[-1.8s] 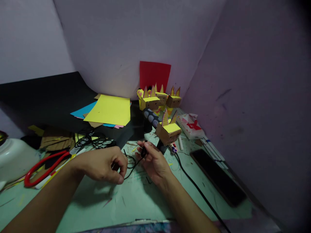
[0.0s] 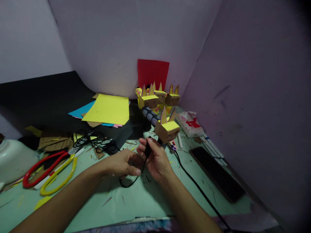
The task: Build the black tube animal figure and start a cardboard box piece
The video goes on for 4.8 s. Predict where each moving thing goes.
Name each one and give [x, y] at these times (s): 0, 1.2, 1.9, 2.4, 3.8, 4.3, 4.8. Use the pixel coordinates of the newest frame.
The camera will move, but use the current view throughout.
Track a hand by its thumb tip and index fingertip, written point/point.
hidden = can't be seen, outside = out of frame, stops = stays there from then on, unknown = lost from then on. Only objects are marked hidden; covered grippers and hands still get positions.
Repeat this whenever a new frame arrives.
small looped bundle of black yarn: [147, 150] [137, 157] [134, 162] [139, 160] [132, 149] [130, 149] [133, 159]
left hand: [140, 174]/[140, 172] [132, 156]/[129, 154] [128, 154]/[130, 153] [131, 147]/[132, 143] [127, 138]/[124, 143] [125, 137]/[124, 143] [133, 150]/[136, 153]
right hand: [147, 138]/[148, 139] [136, 148]/[137, 149] [130, 156]/[130, 160] [136, 152]/[137, 153] [134, 152]/[135, 155] [133, 154]/[134, 166] [134, 153]/[129, 150]

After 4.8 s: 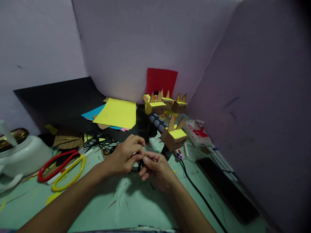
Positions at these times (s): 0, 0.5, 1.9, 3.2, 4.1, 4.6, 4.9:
small looped bundle of black yarn: [140, 164] [143, 165] [147, 158] [146, 163] [151, 155] [151, 158] [147, 158]
left hand: [141, 154]/[144, 158] [145, 154]/[143, 160] [147, 149]/[142, 157] [150, 157]/[140, 157] [149, 162]/[151, 165] [147, 162]/[149, 157] [146, 165]/[148, 163]
right hand: [142, 157]/[137, 154] [143, 159]/[141, 162] [148, 153]/[148, 153] [147, 155]/[147, 158] [157, 147]/[157, 149] [157, 147]/[156, 151] [156, 148]/[155, 151]

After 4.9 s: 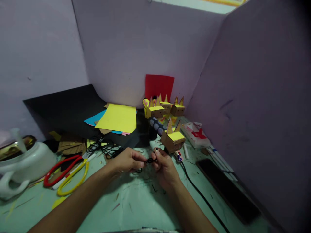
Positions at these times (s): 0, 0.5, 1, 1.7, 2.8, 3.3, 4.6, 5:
small looped bundle of black yarn: [150, 160] [152, 160] [150, 164] [146, 161] [148, 167] [146, 166] [140, 151] [143, 153]
left hand: [148, 166]/[150, 165] [147, 165]/[147, 168] [138, 163]/[134, 165] [145, 158]/[148, 160] [144, 157]/[148, 163] [142, 150]/[146, 147] [135, 143]/[134, 147] [139, 146]/[139, 149]
right hand: [157, 150]/[157, 153] [158, 149]/[158, 152] [158, 155]/[156, 155] [148, 156]/[146, 158] [145, 159]/[147, 162] [148, 157]/[148, 160] [145, 159]/[147, 152] [143, 162]/[149, 149]

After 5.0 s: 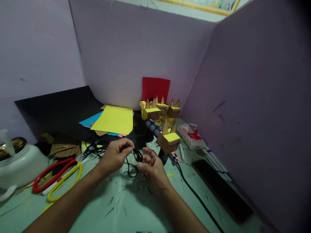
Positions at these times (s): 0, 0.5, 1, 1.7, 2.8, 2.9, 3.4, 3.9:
small looped bundle of black yarn: [138, 155] [139, 155] [135, 158] [137, 165] [137, 155] [137, 155] [140, 166] [138, 167]
left hand: [133, 148]/[133, 152] [133, 148]/[133, 151] [131, 150]/[131, 153] [136, 155]/[135, 159] [130, 148]/[130, 149] [129, 147]/[130, 149] [135, 158]/[139, 161] [137, 159]/[141, 165]
right hand: [137, 164]/[144, 152] [139, 162]/[145, 151] [140, 165]/[144, 152] [140, 166]/[135, 155] [142, 162]/[146, 161] [144, 162]/[146, 163] [148, 154]/[145, 151] [138, 162]/[138, 163]

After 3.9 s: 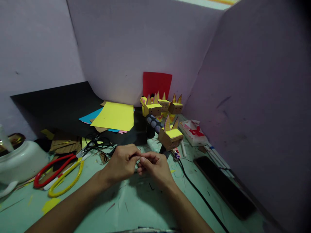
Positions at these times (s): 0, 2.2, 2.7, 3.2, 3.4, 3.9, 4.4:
small looped bundle of black yarn: [139, 162] [145, 154] [145, 154] stops
scissors with red and yellow handles: [67, 168] hidden hidden hidden [128, 187] [129, 182] [114, 171]
right hand: [139, 157]/[139, 158] [144, 153]/[146, 155] [144, 153]/[145, 155] [144, 156]/[144, 160] [144, 157]/[145, 162] [142, 156]/[143, 162] [143, 155]/[145, 160]

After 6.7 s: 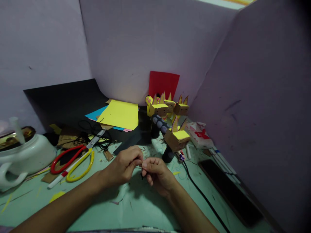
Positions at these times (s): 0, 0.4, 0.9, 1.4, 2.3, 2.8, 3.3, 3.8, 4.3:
small looped bundle of black yarn: [143, 172] [145, 170] [145, 167] [142, 165] [139, 162] [142, 160] [142, 164] stops
left hand: [140, 159]/[141, 166] [142, 157]/[142, 165] [142, 161]/[148, 157] [137, 162]/[139, 167] [137, 159]/[136, 164] [137, 159]/[145, 161] [135, 161]/[140, 165] [134, 162]/[136, 166] [134, 166]/[136, 167]

